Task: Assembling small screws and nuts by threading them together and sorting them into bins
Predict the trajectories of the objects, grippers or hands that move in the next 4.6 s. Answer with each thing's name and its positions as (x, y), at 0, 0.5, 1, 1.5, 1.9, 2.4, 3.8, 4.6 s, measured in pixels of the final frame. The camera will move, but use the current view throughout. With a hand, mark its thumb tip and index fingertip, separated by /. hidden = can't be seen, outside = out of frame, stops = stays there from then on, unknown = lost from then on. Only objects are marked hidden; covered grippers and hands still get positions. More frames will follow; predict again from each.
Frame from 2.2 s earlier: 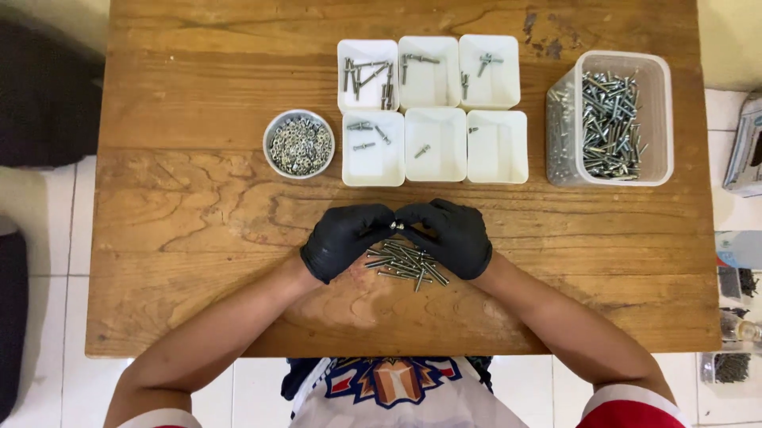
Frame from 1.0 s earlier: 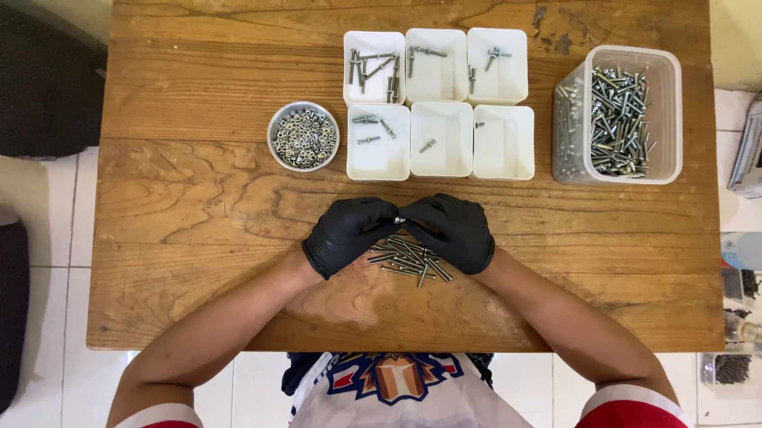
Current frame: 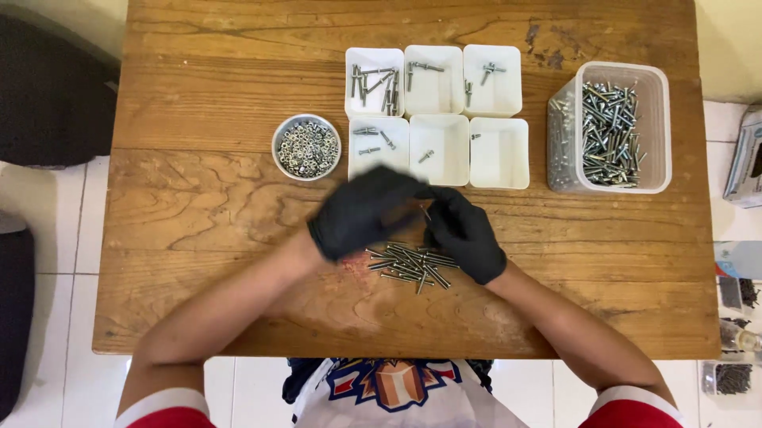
long silver screw: (426, 215) (417, 221) (408, 226) (415, 230) (414, 230) (410, 227) (410, 215) (411, 215)
left hand: (419, 213)/(426, 187) (406, 233)/(406, 223) (404, 240)/(412, 213) (405, 241)/(414, 220) (404, 238)/(413, 223) (408, 236)/(412, 221) (400, 219)/(409, 210) (399, 217)/(410, 206)
right hand: (429, 221)/(422, 195) (407, 212)/(403, 179) (299, 162)/(295, 155) (308, 162)/(308, 154) (303, 146)/(303, 144) (394, 190)/(394, 186) (424, 214)/(426, 206) (427, 213)/(419, 206)

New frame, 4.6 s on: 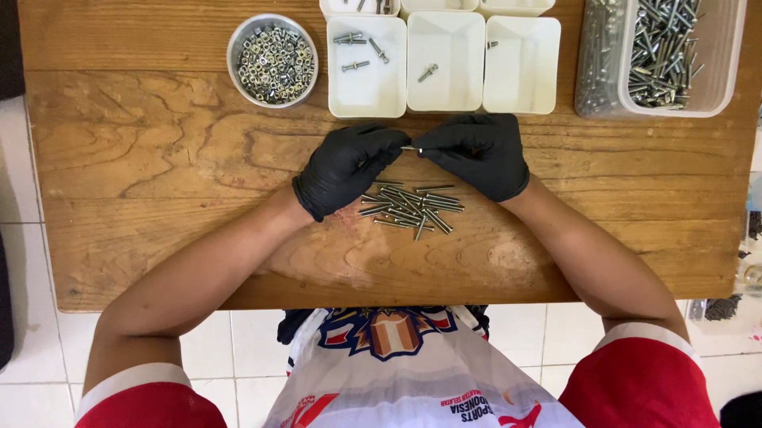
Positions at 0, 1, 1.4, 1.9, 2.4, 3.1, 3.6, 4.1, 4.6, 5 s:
right hand: (428, 144)/(419, 136) (419, 145)/(417, 133) (423, 149)/(422, 141) (422, 151)/(426, 140) (429, 147)/(425, 135) (424, 152)/(424, 143) (423, 157)/(423, 139) stops

